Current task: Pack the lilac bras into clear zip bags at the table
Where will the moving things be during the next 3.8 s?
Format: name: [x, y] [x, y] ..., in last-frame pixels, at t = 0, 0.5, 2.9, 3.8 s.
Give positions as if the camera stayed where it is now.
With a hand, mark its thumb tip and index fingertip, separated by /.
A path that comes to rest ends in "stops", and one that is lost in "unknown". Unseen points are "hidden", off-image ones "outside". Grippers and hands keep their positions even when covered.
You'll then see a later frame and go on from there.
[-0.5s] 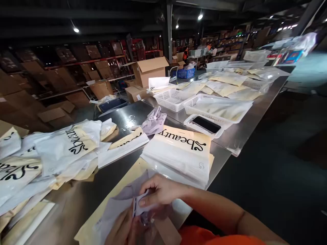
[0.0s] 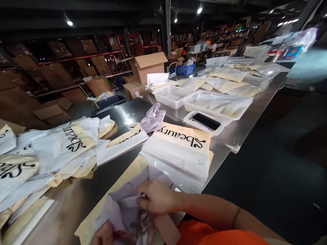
lilac bra: [130, 208] [126, 207] [118, 213] [113, 213]
right hand: [138, 200]/[139, 199] [163, 175]/[165, 162] [169, 111]/[176, 123] [133, 205]/[127, 192]

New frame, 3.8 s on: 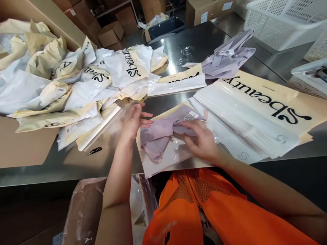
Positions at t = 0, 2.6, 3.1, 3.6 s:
lilac bra: [166, 133] [218, 173] [204, 154] [191, 137]
clear and cream zip bag: [169, 146] [163, 128] [191, 128] [190, 124]
left hand: [141, 104]/[146, 107] [176, 143]/[180, 134] [175, 154]/[186, 139] [175, 134]/[178, 120]
right hand: [184, 136]/[181, 124] [193, 152]/[192, 152] unknown

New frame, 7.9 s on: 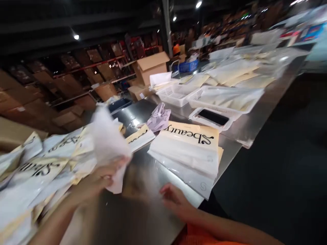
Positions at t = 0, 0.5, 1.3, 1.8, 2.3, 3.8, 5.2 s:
clear and cream zip bag: hidden [140, 189] [140, 189] [137, 192] [143, 184] [130, 185] [112, 174]
lilac bra: hidden [151, 199] [151, 196] [146, 202] [155, 190] [140, 198] hidden
right hand: [165, 202]/[163, 194] [176, 186]/[181, 177] [183, 183]/[188, 181] [179, 185]/[183, 183] [183, 161]/[190, 160] [136, 187]/[134, 186] unknown

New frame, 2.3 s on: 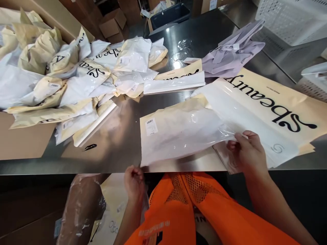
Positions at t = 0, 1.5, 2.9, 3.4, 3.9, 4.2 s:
clear and cream zip bag: [181, 131] [163, 123] [149, 102] [164, 133] [158, 135] [158, 135]
lilac bra: [181, 137] [165, 136] hidden hidden [176, 140] [172, 138]
left hand: [134, 165]/[135, 174] [162, 134]/[161, 135] [128, 113]/[125, 125] [170, 156]/[170, 154] [167, 187]/[168, 184] [156, 149]/[154, 142]
right hand: [235, 132]/[244, 135] [164, 125]/[163, 124] unknown

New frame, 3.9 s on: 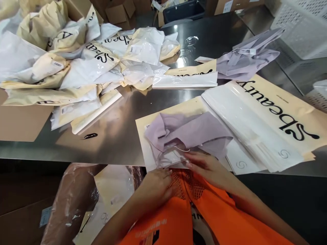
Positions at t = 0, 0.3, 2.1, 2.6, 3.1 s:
lilac bra: [186, 136] [182, 134] [188, 132] [189, 130] [195, 124]
left hand: [174, 182]/[174, 179] [164, 143]/[162, 136] unknown
right hand: [186, 158]/[183, 158] [184, 142]/[178, 134] [272, 120]/[298, 108] [292, 105]/[325, 74] [272, 92]/[301, 51]

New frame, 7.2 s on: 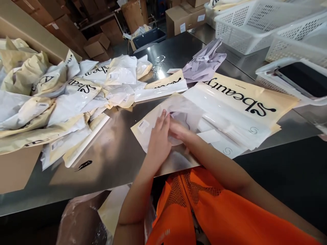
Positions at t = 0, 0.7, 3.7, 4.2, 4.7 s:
zip bag containing pinkish bra: [121, 95] [121, 95] [121, 95] [135, 115] [151, 138]
left hand: [162, 138]/[172, 112] [163, 143]/[178, 123] [105, 109]/[109, 108] unknown

